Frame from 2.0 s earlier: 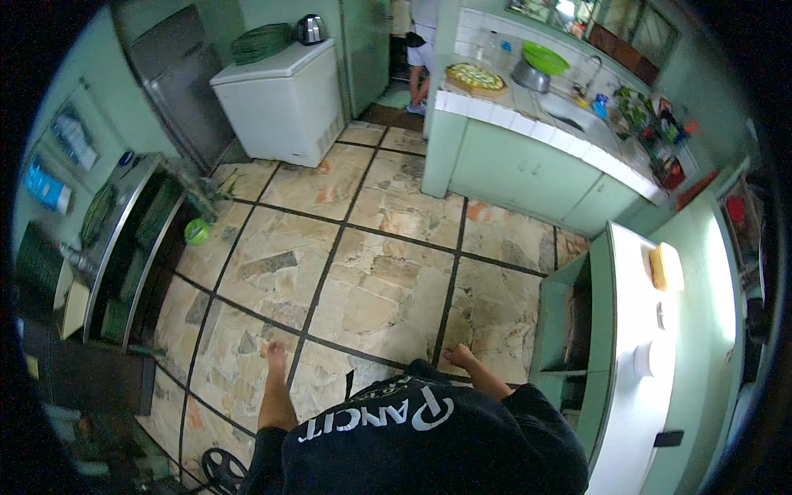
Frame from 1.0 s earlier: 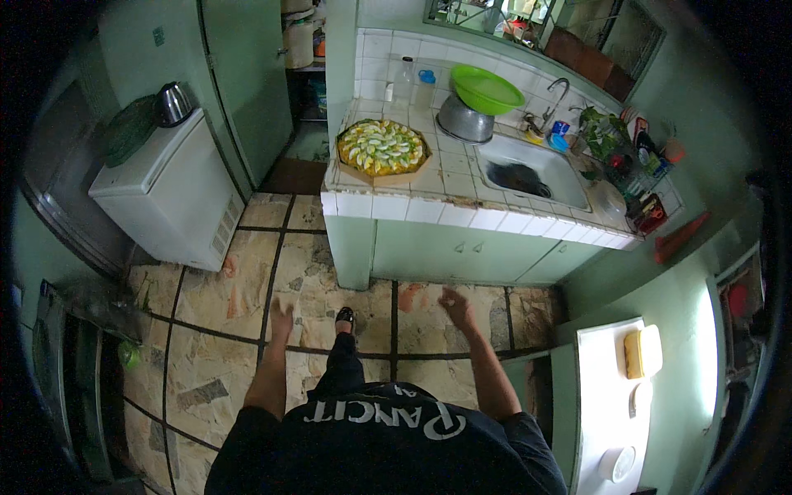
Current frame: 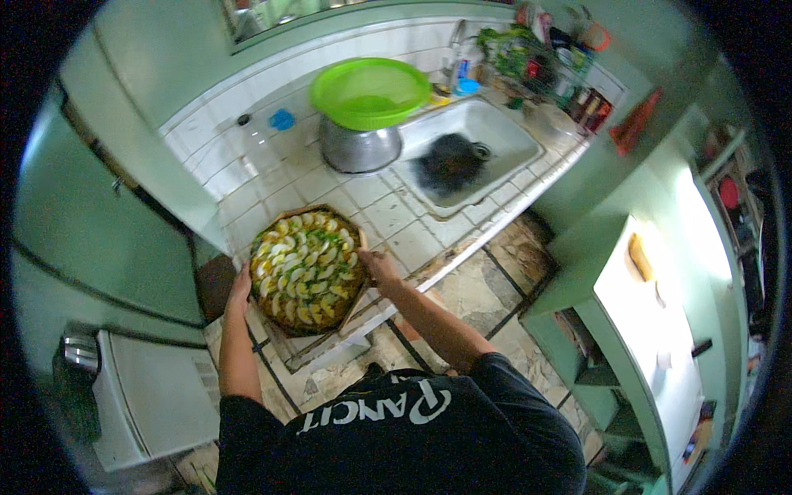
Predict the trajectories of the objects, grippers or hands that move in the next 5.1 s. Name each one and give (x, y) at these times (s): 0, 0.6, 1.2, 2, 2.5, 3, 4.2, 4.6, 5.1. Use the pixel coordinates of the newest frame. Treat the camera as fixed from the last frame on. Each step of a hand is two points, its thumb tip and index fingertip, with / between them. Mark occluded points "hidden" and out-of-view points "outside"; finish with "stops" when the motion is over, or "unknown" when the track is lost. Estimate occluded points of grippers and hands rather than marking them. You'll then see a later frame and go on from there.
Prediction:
octagonal platter of noodles with egg slices: (308, 271) (476, 270) (620, 301) (629, 297) stops
round white tub of shrimp: (662, 359) (662, 359) (662, 359) (666, 347) (661, 345) (650, 339) (660, 334) stops
round white plastic lid: (674, 347) (674, 347) (674, 347) (672, 344) (668, 344) (686, 370) (663, 366) stops
metal tongs: hidden (664, 294) (664, 294) (664, 294) (664, 294) (664, 294) (686, 322) (672, 334) (660, 301)
left hand: (244, 258)/(249, 265) (388, 233)/(376, 235) (605, 256)/(597, 264) (600, 255)/(596, 252) (642, 339)/(635, 341) (642, 339)/(630, 355) (489, 349)/(484, 358) (547, 278)/(537, 280) (481, 293)/(474, 297)
right hand: (358, 247)/(355, 258) (536, 273)/(522, 275) (640, 327)/(633, 324) (653, 341)/(653, 344) (652, 348)/(652, 345) (680, 382)/(678, 385) (674, 341)/(675, 337) (661, 352)/(661, 352) (649, 322)/(648, 324)

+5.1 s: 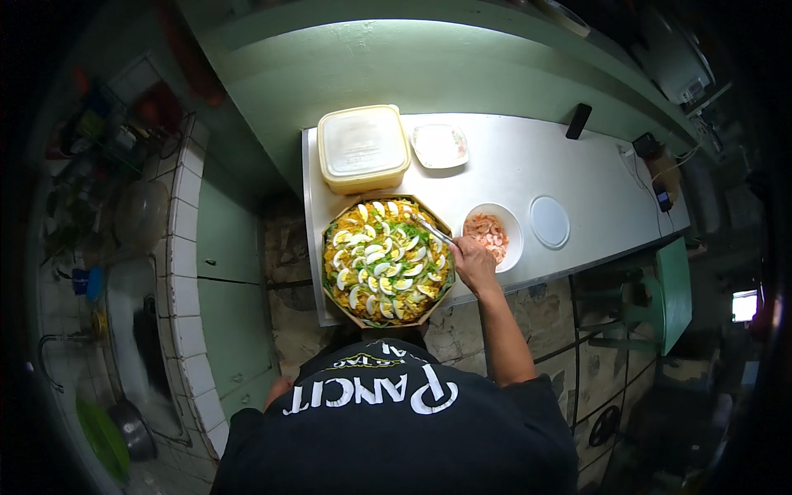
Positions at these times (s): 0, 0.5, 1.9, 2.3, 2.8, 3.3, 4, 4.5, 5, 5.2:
metal tongs: (433, 230) (519, 240) (372, 247) (371, 239) (356, 284) (483, 247) (482, 258) (458, 275) (507, 251) (509, 253)
left hand: (286, 370)/(289, 372) (271, 322)/(273, 324) (266, 337)/(269, 338) (266, 338)/(269, 339) (266, 337)/(268, 338) (271, 326)/(272, 327) (273, 325)/(275, 326) (273, 315)/(275, 317) (275, 320)/(275, 320) (272, 322)/(274, 322)
right hand: (453, 247)/(457, 245) (528, 260)/(534, 258) (400, 269)/(406, 263) (401, 258)/(405, 252) (392, 300)/(393, 288) (499, 275)/(504, 272) (503, 286)/(506, 282) (474, 298)/(477, 295) (517, 269)/(522, 273) (524, 274)/(527, 277)

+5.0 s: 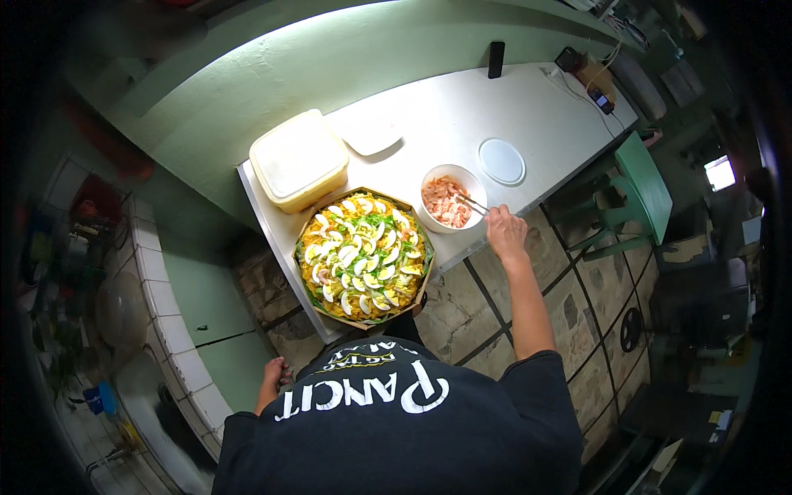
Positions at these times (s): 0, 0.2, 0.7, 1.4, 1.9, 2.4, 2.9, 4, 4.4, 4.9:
metal tongs: (471, 203) (476, 203) (440, 283) (474, 196) (410, 283) (389, 303) (474, 198) (398, 237) (476, 191) (465, 194)
left hand: (283, 356)/(284, 357) (281, 359)/(284, 359) (279, 353)/(281, 355) (300, 365)/(302, 366) (310, 375)/(312, 375) (315, 384)/(317, 385) stops
right hand: (489, 216)/(494, 218) (496, 218)/(500, 220) (464, 295)/(466, 292) (489, 206)/(494, 206) (442, 287)/(441, 278) (421, 304)/(420, 292) (489, 207)/(495, 206) (425, 248)/(425, 238) (492, 202)/(496, 203) (491, 206)/(491, 204)

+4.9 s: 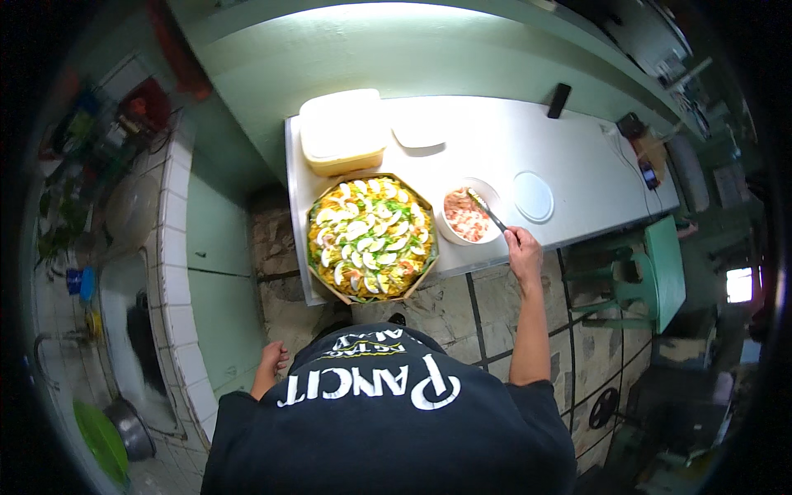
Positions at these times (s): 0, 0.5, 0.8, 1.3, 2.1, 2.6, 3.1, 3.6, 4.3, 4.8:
metal tongs: (488, 212) (384, 228) (499, 205) (497, 210) (492, 206) (498, 206) (459, 229) (405, 245) (429, 242) (499, 219)
right hand: (508, 231)/(509, 230) (408, 240)/(411, 237) (513, 220)/(516, 223) (518, 230)/(519, 229) (513, 227)/(515, 226) (515, 222)/(517, 224) (483, 245)/(482, 244) (434, 256)/(434, 255) (454, 255)/(456, 254) (515, 233)/(519, 237)

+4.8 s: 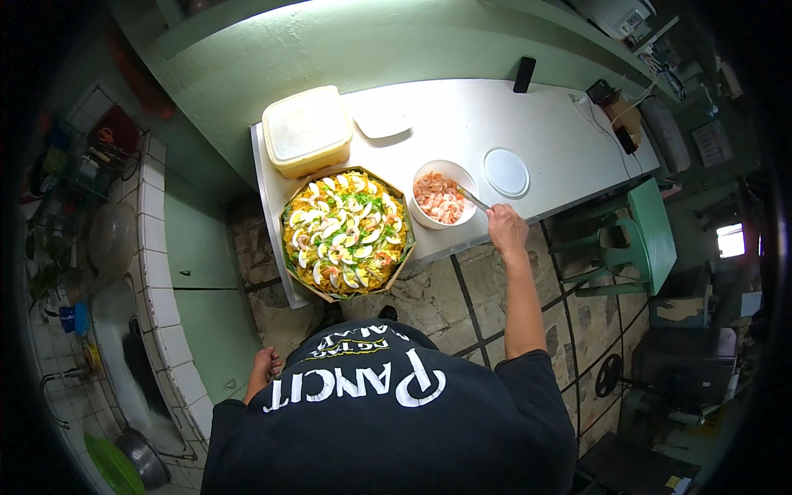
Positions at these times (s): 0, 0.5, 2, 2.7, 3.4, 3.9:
round white plastic lid: (506, 172) (506, 172) (506, 172) (521, 164) (505, 189) (505, 189)
metal tongs: (471, 198) (465, 193) (508, 174) (544, 146) (454, 199) (446, 180)
left hand: (275, 347)/(275, 347) (271, 349)/(273, 349) (268, 350)/(270, 349) (278, 375)/(280, 377) (281, 362)/(283, 363) (278, 359)/(280, 360)
right hand: (490, 210)/(495, 214) (484, 205)/(488, 207) (511, 197)/(517, 189) (529, 166)/(532, 170) (478, 207)/(479, 203) (470, 189)/(469, 184)

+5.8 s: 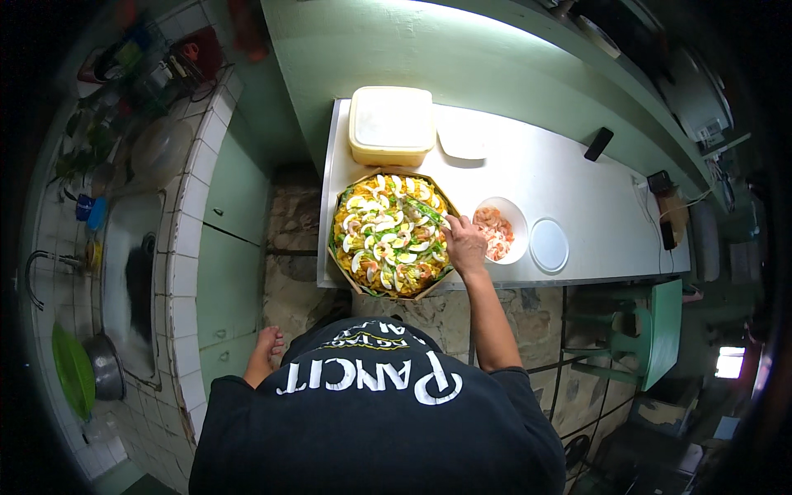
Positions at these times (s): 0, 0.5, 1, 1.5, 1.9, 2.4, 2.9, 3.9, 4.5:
round white plastic lid: (548, 245) (548, 245) (575, 223) (495, 227) stops
metal tongs: (428, 210) (553, 236) (622, 230) (539, 204) (550, 185) (466, 151) (478, 182) (400, 128) (414, 170)
square yellowish container lid: (392, 119) (392, 119) (392, 119) (392, 119) (392, 119) (385, 113) (376, 74) (380, 69) (380, 69)
left hand: (276, 325)/(279, 327) (269, 326)/(272, 328) (270, 326)/(272, 327) (281, 336)/(281, 337) (319, 176)/(309, 158) (363, 151)/(365, 137) (353, 65)/(358, 66) (259, 301)/(261, 300) (255, 289)/(257, 290)
right hand: (445, 230)/(448, 218) (545, 257)/(555, 255) (592, 233)/(591, 234) (525, 221)/(522, 225) (536, 204)/(534, 212) (465, 179)/(455, 189) (478, 207)/(481, 215) (412, 135)/(423, 141) (433, 185)/(439, 189)

